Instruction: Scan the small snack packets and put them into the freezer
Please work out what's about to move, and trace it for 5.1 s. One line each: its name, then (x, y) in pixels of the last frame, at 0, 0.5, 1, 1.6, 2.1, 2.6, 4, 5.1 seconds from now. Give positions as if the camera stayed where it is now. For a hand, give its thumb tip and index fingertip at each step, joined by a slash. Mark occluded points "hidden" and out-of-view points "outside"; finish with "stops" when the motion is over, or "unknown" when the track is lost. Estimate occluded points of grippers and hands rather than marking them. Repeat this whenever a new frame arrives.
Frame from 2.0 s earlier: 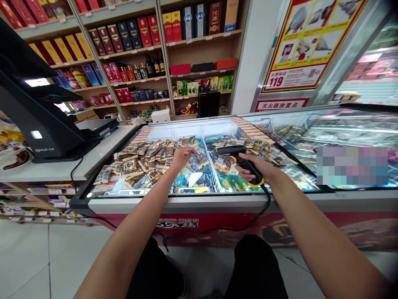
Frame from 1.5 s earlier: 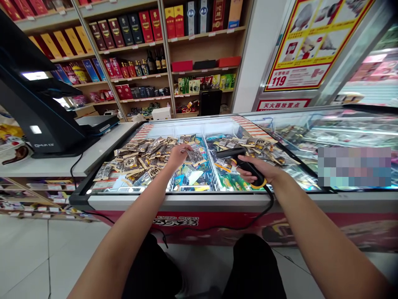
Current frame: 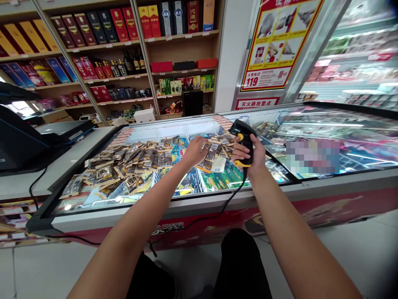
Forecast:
black and yellow barcode scanner: (244, 140) (239, 142) (236, 144) (225, 154) (222, 156) (233, 146) (240, 141) (222, 155)
small brown and gold snack packet: hidden hidden (135, 155) (180, 141) (179, 143) (186, 147) hidden hidden
small brown and gold snack packet: hidden hidden hidden hidden hidden hidden (129, 155) (182, 146)
left hand: (205, 148)/(210, 142) (146, 152)/(142, 149) (141, 156)/(136, 154) (175, 140)/(183, 138) (175, 143)/(177, 140) (186, 144)/(186, 141) (143, 156)/(135, 155) (189, 151)/(184, 146)
right hand: (247, 133)/(240, 139) (240, 135)/(234, 141) (237, 136)/(232, 144) (221, 149)/(218, 157) (218, 151)/(217, 160) (233, 140)/(227, 148) (244, 134)/(235, 142) (219, 150)/(216, 158)

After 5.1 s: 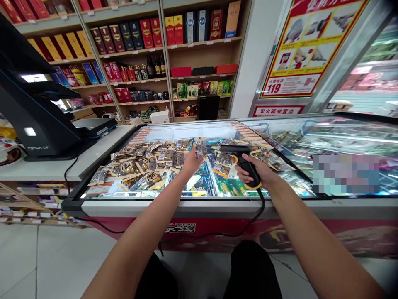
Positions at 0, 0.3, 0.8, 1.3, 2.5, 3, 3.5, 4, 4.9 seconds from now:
black and yellow barcode scanner: (243, 160) (245, 159) (246, 158) (247, 157) (243, 158) (237, 158) (259, 149) (259, 148) (256, 150)
small brown and gold snack packet: (200, 148) (203, 150) (203, 150) (205, 149) (206, 149) (207, 150) (211, 142) (220, 151) hidden
left hand: (207, 154)/(201, 148) (205, 159)/(202, 151) (204, 158)/(202, 151) (203, 158)/(200, 148) (205, 159)/(202, 148) (205, 159)/(203, 147) (210, 145)/(205, 140) (221, 149)/(219, 151) (173, 146)/(170, 144)
right hand: (241, 155)/(236, 163) (242, 153)/(237, 161) (244, 152)/(239, 161) (246, 152)/(240, 161) (240, 152)/(235, 161) (235, 152)/(231, 160) (264, 141)/(255, 148) (261, 142)/(253, 148) (257, 143)/(251, 150)

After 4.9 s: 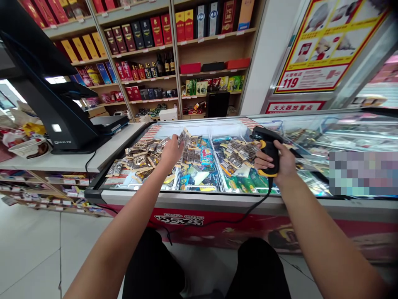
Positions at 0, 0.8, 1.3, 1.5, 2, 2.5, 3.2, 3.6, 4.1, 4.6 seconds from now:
black and yellow barcode scanner: (267, 147) (252, 159) (256, 154) (256, 154) (274, 145) (304, 145) (282, 147) (253, 160) (251, 162) (273, 149)
small brown and gold snack packet: (183, 139) (204, 142) (215, 144) (215, 144) (216, 145) (220, 151) hidden hidden hidden hidden
small brown and gold snack packet: hidden hidden hidden hidden hidden hidden (190, 151) (185, 140) (186, 142) (202, 140)
right hand: (269, 139)/(262, 147) (249, 152)/(242, 159) (255, 149)/(247, 157) (255, 148)/(248, 157) (279, 139)/(268, 146) (310, 161)/(297, 155) (286, 141)/(275, 148) (252, 154)/(245, 161) (249, 156)/(245, 164) (276, 142)/(266, 149)

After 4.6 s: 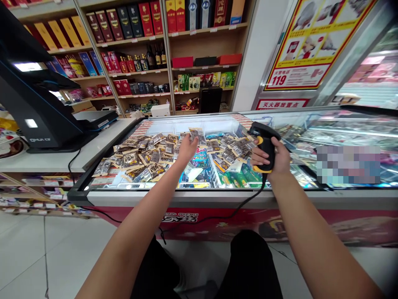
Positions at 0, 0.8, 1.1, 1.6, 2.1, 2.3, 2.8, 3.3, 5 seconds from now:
black and yellow barcode scanner: (265, 144) (271, 141) (269, 142) (258, 148) (251, 152) (249, 153) (249, 153) (264, 144) (243, 159)
small brown and gold snack packet: hidden hidden (179, 152) (199, 135) (202, 144) (202, 143) (202, 143) (210, 134) hidden
left hand: (200, 136)/(199, 138) (195, 145)/(188, 144) (184, 156)/(175, 150) (199, 139)/(195, 134) (200, 149)/(199, 139) (200, 150)/(200, 140) (200, 149)/(199, 139) (211, 138)/(208, 133) (194, 141)/(188, 136)
right hand: (268, 137)/(259, 143) (282, 140)/(270, 139) (277, 138)/(266, 141) (260, 141)/(251, 148) (249, 147)/(242, 154) (249, 148)/(243, 156) (248, 148)/(243, 156) (269, 137)/(260, 144) (240, 153)/(240, 162)

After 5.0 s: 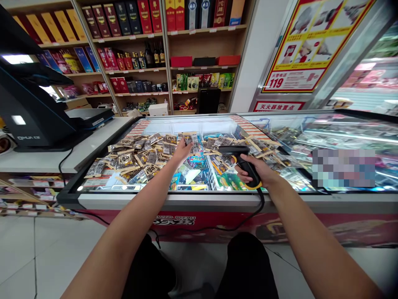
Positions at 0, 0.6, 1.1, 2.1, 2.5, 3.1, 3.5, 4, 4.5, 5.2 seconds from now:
black and yellow barcode scanner: (243, 161) (242, 161) (265, 146) (258, 150) (254, 153) stops
small brown and gold snack packet: (188, 141) (187, 140) (212, 134) hidden hidden hidden hidden hidden hidden hidden
small brown and gold snack packet: hidden hidden hidden (186, 139) (188, 136) (196, 138) (197, 140) (197, 140) (197, 140) (204, 142)
left hand: (193, 142)/(186, 136) (192, 142)/(185, 136) (210, 138)/(206, 128) (190, 141)/(187, 140) (190, 137)/(184, 131) (194, 141)/(190, 132) (193, 142)/(195, 134) (194, 143)/(195, 135) (194, 143)/(199, 135) (197, 142)/(202, 135)
right hand: (239, 156)/(239, 165) (240, 156)/(235, 163) (269, 142)/(261, 146) (259, 144)/(250, 149) (253, 147)/(245, 153) (249, 150)/(241, 157) (252, 149)/(243, 156) stops

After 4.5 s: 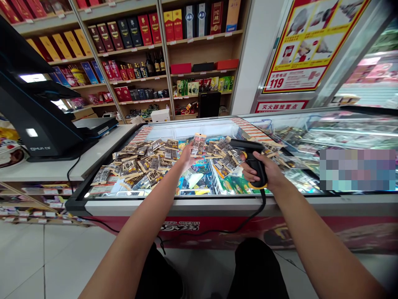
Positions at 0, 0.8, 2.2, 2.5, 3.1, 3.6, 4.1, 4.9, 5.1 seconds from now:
black and yellow barcode scanner: (252, 158) (252, 158) (264, 153) (261, 152) (258, 153) (245, 166) (242, 169) (272, 149) (272, 149)
small brown and gold snack packet: hidden hidden hidden (152, 145) (182, 144) (192, 155) (191, 154) (218, 137) (231, 112)
left hand: (195, 148)/(199, 139) (198, 146)/(203, 139) (169, 144)/(162, 141) (158, 147)/(156, 147) (181, 135)/(178, 136) (193, 146)/(194, 144) (190, 142)/(194, 143) (216, 126)/(215, 129) (240, 127)/(237, 120)
right hand: (251, 153)/(245, 161) (251, 152)/(245, 161) (268, 149)/(257, 150) (264, 147)/(255, 150) (260, 148)/(251, 153) (240, 159)/(245, 172) (239, 163)/(243, 176) (277, 143)/(268, 148) (278, 145)/(269, 148)

